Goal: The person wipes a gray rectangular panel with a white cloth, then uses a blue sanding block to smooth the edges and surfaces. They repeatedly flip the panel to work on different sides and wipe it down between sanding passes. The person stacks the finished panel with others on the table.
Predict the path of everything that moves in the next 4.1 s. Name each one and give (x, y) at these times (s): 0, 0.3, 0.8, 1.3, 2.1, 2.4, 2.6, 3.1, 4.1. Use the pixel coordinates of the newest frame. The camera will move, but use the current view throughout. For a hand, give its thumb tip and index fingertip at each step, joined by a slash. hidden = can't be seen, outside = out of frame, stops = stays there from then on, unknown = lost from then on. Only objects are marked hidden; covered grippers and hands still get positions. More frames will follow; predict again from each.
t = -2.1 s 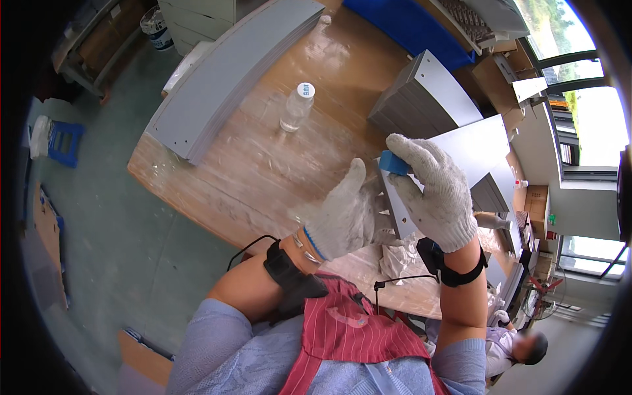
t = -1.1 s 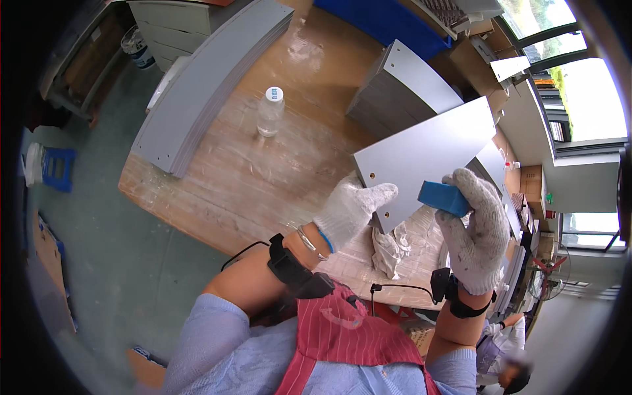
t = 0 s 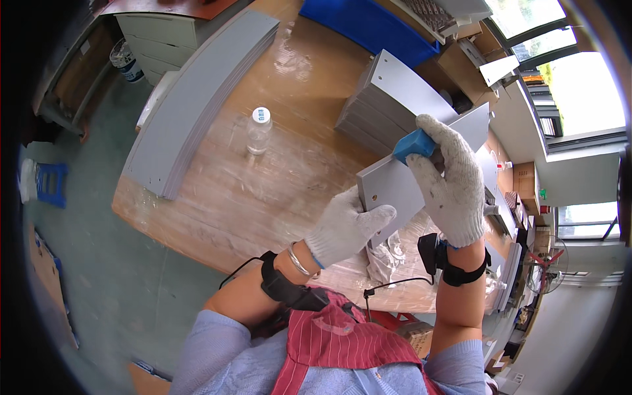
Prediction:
gray rectangular panel: (415, 176) (446, 150) (392, 161) (391, 156) (393, 148) (387, 146) (376, 146) (364, 127) (386, 137)
blue sanding block: (415, 146) (383, 157) (437, 108) (470, 105) (486, 118) (485, 144) (487, 156) (495, 153) (490, 160)
left hand: (391, 210)/(390, 192) (375, 209)/(373, 192) (324, 207)/(322, 189) (283, 206)/(281, 178) (270, 201)/(259, 169) (263, 196)/(255, 170) (252, 186)/(245, 164) (213, 162)/(215, 160) (258, 163)/(273, 167)
right hand: (413, 163)/(419, 124) (389, 176)/(393, 130) (438, 117)/(441, 95) (471, 109)/(472, 96) (488, 119)/(487, 114) (487, 144)/(483, 141) (490, 156)/(486, 153) (496, 152)/(494, 152) (486, 161)/(498, 158)

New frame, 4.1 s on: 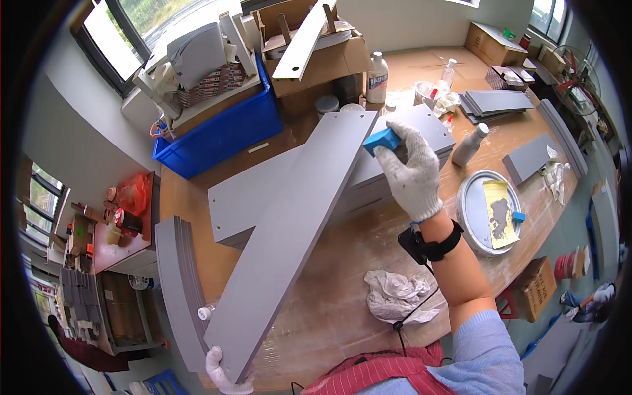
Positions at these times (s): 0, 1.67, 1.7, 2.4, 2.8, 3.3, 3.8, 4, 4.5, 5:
gray rectangular panel: (294, 227) (280, 297) (280, 299) (282, 273) (297, 298) (314, 295) (310, 234) (301, 235) (314, 264) (307, 252)
blue sanding block: (381, 142) (301, 369) (301, 373) (376, 361) outside outside (492, 240) stops
white cloth: (401, 296) (401, 296) (401, 296) (401, 296) (401, 296) (401, 296) (401, 296) (401, 296) (390, 287) (289, 349)
left hand: (214, 349)/(231, 337) (249, 356)/(254, 332) (250, 357)/(255, 331) (247, 363)/(253, 351) (270, 356)/(279, 334) (288, 354)/(295, 332) (273, 345)/(274, 335) (276, 348)/(273, 333) (286, 350)/(284, 330) (263, 344)/(284, 328)
right hand: (378, 151)/(389, 126) (318, 356)/(308, 347) (319, 356)/(308, 347) (377, 348)/(379, 339) (375, 384)/(383, 392) (382, 386)/outside (486, 242)/(493, 229) (485, 246)/(492, 234) (387, 315)/(385, 304) (318, 384)/(297, 382)

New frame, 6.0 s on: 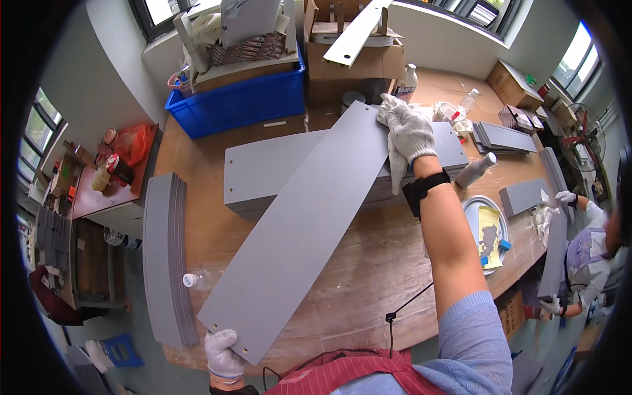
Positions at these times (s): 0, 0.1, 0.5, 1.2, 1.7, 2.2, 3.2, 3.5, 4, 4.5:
gray rectangular panel: (308, 222) (311, 219) (302, 229) (304, 216) (307, 231) (271, 233) (146, 269) (160, 263) (160, 253) (160, 253)
white cloth: (397, 133) (412, 133) (383, 125) (249, 336) (320, 330) (255, 351) (365, 302) (357, 301) (368, 297) (366, 297)
left hand: (233, 334)/(229, 303) (231, 332)/(229, 302) (210, 315)/(230, 295) (202, 318)/(232, 293) (230, 339)/(241, 311) (245, 354)/(240, 333) (156, 346)/(155, 338) (163, 333)/(164, 324) (169, 342)/(173, 342) (165, 326)/(162, 325)
right hand: (389, 115)/(390, 112) (407, 111)/(411, 109) (381, 99)/(376, 97) (253, 363)/(225, 353) (302, 300)/(294, 295) (264, 375)/(242, 359) (361, 289)/(363, 280) (355, 285)/(360, 277) (365, 283)/(368, 273) (360, 283)/(365, 273)

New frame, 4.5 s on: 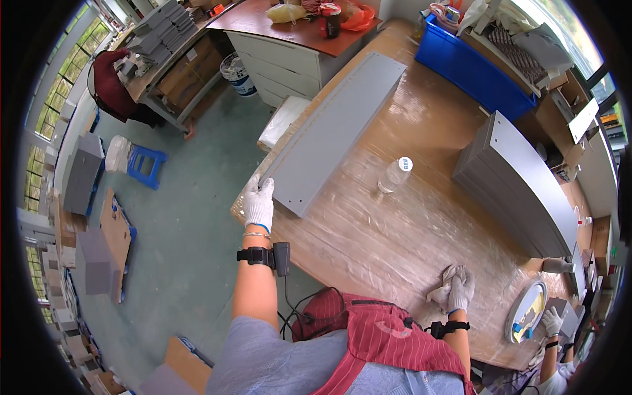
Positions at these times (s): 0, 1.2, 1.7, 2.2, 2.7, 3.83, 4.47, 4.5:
white cloth: (449, 286) (433, 279) (423, 277) (551, 275) (529, 203) (459, 282) stops
tall stack of gray panels: (521, 188) (521, 188) (521, 188) (521, 188) (521, 188) (490, 199) (483, 202) (484, 202)
left hand: (269, 178)/(260, 174) (293, 201)/(270, 156) (418, 202)/(414, 185) (435, 124)/(428, 118) (462, 129)/(457, 117) (421, 142)/(419, 143) (426, 140)/(424, 142) (425, 140)/(423, 142)
right hand: (458, 273)/(464, 269) (451, 272)/(456, 267) (453, 274)/(453, 267) (565, 276)/(570, 273) (546, 195)/(549, 188) (538, 262)/(533, 258) (530, 260)/(528, 258) (530, 259)/(528, 257)

